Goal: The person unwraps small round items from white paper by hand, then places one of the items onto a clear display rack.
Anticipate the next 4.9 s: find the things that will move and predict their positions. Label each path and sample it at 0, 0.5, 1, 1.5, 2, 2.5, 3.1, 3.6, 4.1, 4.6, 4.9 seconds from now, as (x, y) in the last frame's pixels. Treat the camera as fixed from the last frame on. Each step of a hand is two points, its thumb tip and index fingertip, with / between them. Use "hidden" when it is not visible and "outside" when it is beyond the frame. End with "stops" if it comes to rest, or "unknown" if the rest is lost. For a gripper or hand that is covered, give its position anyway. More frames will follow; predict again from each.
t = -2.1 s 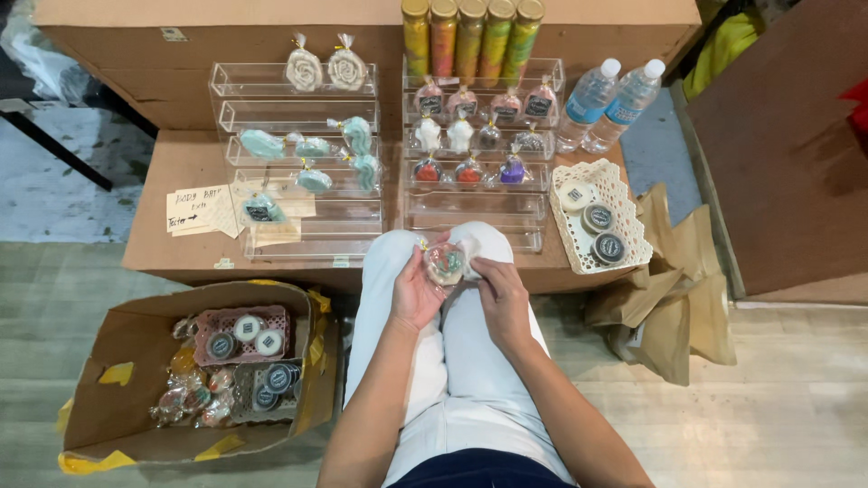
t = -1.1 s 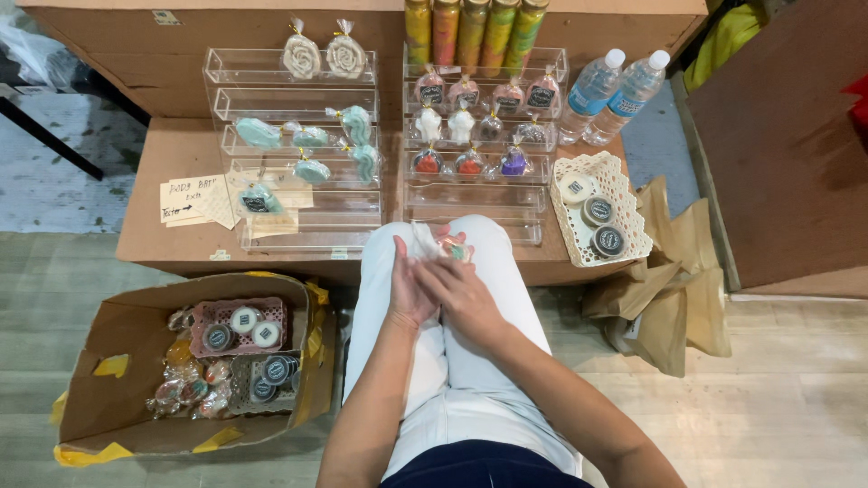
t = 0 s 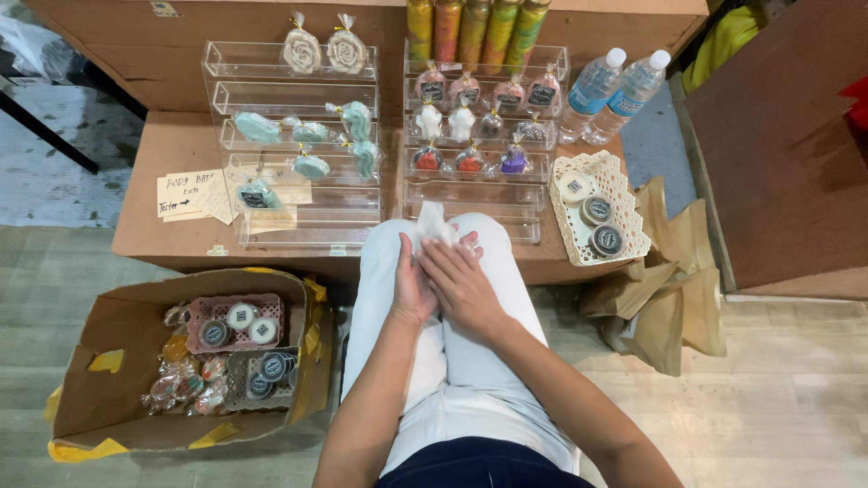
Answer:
white tissue: (433, 225) (457, 222) (435, 229) (455, 228) (450, 228) (446, 227) (453, 231) (447, 236) (433, 256) (467, 247) (436, 238)
right hand: (427, 285)/(415, 260) (453, 274)/(454, 242) (426, 298)/(420, 263) (452, 283)/(452, 250) (445, 275)/(443, 243) (443, 278)/(433, 253) (465, 272)/(455, 252) (466, 269)/(455, 253) (447, 306)/(436, 294) (481, 290)/(472, 281) (442, 285)/(436, 250)

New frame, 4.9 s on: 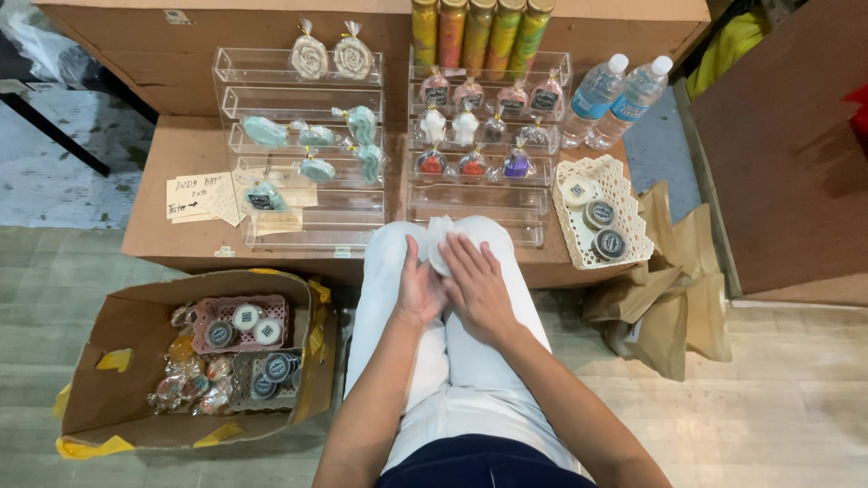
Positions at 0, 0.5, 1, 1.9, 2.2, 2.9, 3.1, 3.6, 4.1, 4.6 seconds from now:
round soap in clear wrapper: (445, 256) (440, 254) (445, 256) (455, 260) (452, 251) (455, 247) (449, 247) (441, 249) (434, 251) (426, 253)
white tissue: (439, 239) (448, 224) (438, 231) (476, 247) (460, 233) (473, 228) (464, 230) (446, 231) (430, 235) (446, 231)
left hand: (408, 236)/(464, 235) (393, 236)/(446, 227) (412, 239)/(459, 234) (450, 258)/(460, 231) (463, 253)/(450, 225) (470, 249)/(446, 222) (453, 244)/(448, 219) (441, 240)/(446, 220) (407, 239)/(448, 229) (404, 235)/(453, 227)
right hand: (445, 285)/(439, 250) (451, 267)/(449, 235) (442, 277)/(435, 248) (487, 252)/(480, 236) (469, 257)/(467, 238) (471, 259)/(478, 235) (459, 272)/(461, 240) (453, 269)/(446, 237) (431, 299)/(423, 260) (429, 290)/(434, 250)

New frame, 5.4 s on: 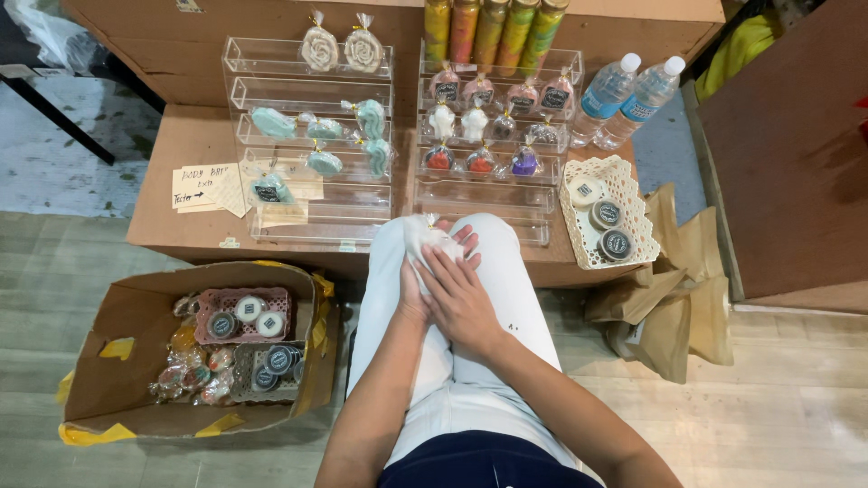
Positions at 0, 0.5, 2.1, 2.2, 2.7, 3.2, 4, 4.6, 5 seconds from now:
white tissue: (425, 240) (429, 217) (412, 250) (425, 250) (439, 214) (417, 255) (457, 241) (449, 236) (421, 223)
left hand: (448, 250)/(421, 243) (410, 235)/(450, 222) (411, 231)/(451, 214) (401, 231)/(446, 214) (404, 233)/(450, 222) (386, 237)/(445, 224) (387, 237)/(446, 223) (394, 236)/(454, 225) (451, 243)/(439, 231)
right hand: (424, 302)/(415, 270) (422, 277)/(420, 239) (414, 312)/(406, 275) (426, 315)/(420, 278) (430, 273)/(431, 235) (419, 321)/(415, 284) (441, 304)/(444, 265) (439, 296)/(443, 257) (410, 285)/(408, 246)

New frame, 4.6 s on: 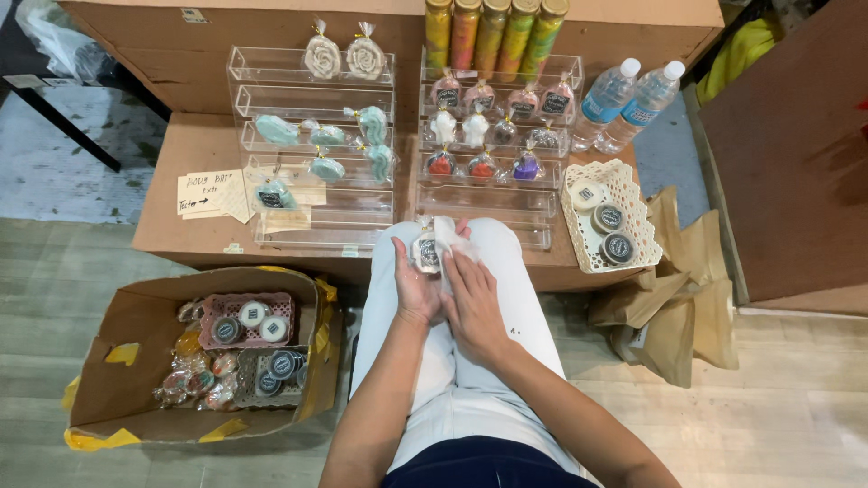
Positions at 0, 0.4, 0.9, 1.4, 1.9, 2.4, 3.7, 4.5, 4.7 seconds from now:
white tissue: (450, 240) (423, 228) (415, 242) (438, 224) (417, 241) (443, 223) (446, 240) (444, 234) (450, 240)
left hand: (396, 240)/(456, 229) (452, 247)/(441, 235) (449, 261)/(448, 255) (404, 241)/(442, 231) (409, 236)/(451, 224) (407, 236)/(448, 226) (406, 234)/(450, 223) (400, 239)/(442, 225) (407, 237)/(452, 227)
right hand: (441, 300)/(444, 261) (412, 288)/(410, 250) (412, 307)/(405, 270) (434, 283)/(433, 245) (413, 304)/(404, 268) (436, 286)/(437, 247) (439, 304)/(437, 266) (438, 297)/(437, 258) (444, 300)/(443, 261)

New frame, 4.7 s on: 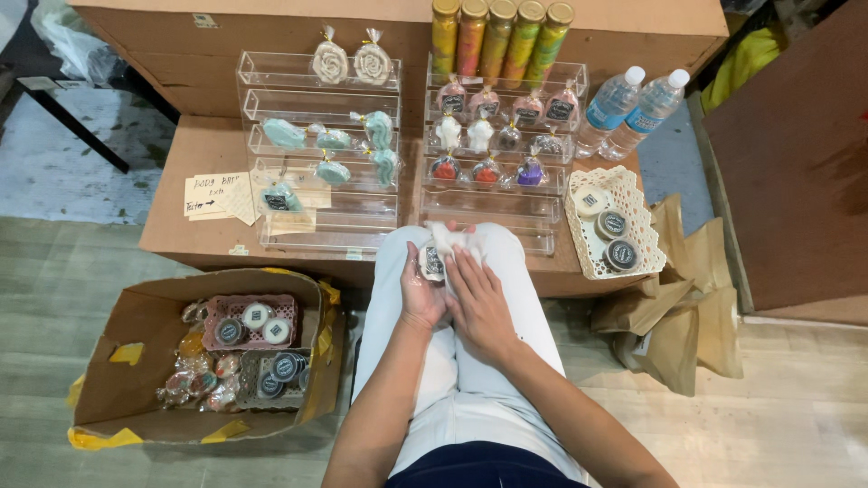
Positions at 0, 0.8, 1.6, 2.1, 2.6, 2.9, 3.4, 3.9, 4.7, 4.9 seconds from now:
round soap in clear wrapper: (433, 262) hidden (431, 260) (429, 259) (433, 254) (432, 252) (439, 251) (427, 261) (446, 265) (455, 267)
white tissue: (453, 244) (435, 256) (446, 241) (445, 256) (445, 274) (446, 290) (411, 253) (425, 234) (458, 241) (497, 252)
left hand: (410, 240)/(455, 231) (408, 245)/(453, 231) (402, 246)/(446, 232) (399, 243)/(447, 226) (401, 241)/(449, 227) (402, 243)/(449, 231) (410, 244)/(451, 228) (406, 243)/(451, 229) (426, 241)/(466, 237) (438, 246)/(474, 241)
right hand: (446, 303)/(446, 265) (435, 320)/(429, 283) (447, 300)/(445, 265) (453, 309)/(443, 282) (444, 312)/(431, 299) (447, 282)/(442, 271) (425, 307)/(418, 273) (437, 285)/(437, 247) (474, 280)/(466, 258) (500, 277)/(502, 261)

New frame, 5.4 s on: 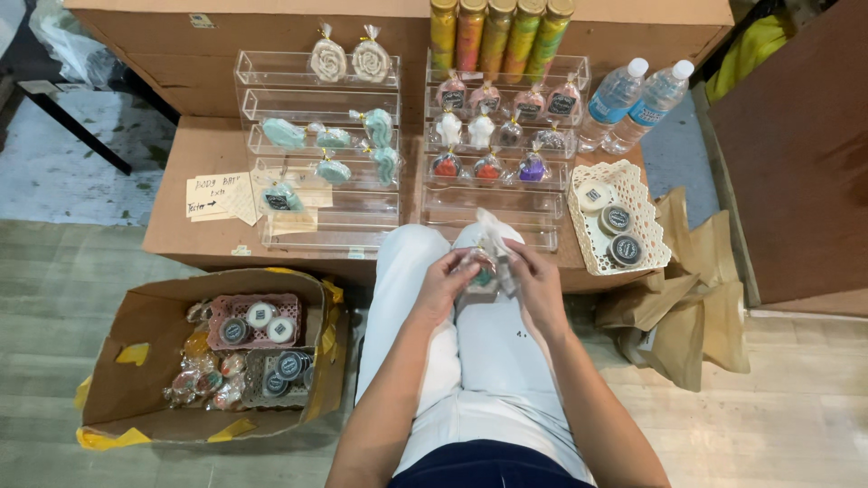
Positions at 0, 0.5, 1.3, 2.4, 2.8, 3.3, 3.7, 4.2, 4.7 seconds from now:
white tissue: (495, 241) (480, 237) (507, 245) (505, 260) (471, 241) (454, 281) (492, 284) (491, 269) (492, 264)
left hand: (488, 267)/(484, 251) (489, 268)/(480, 251) (474, 256)/(478, 253) (472, 257)/(474, 248) (443, 242)/(480, 250) (444, 240)/(478, 250) (461, 249)/(477, 252) (459, 247)/(479, 253) (450, 244)/(482, 255)
right hand: (507, 265)/(502, 248) (502, 275)/(492, 259) (512, 280)/(505, 269) (516, 290)/(509, 282) (487, 272)/(481, 268) (467, 317)/(466, 316) (513, 314)/(508, 305) (480, 307)/(479, 305) (494, 288)/(485, 289)

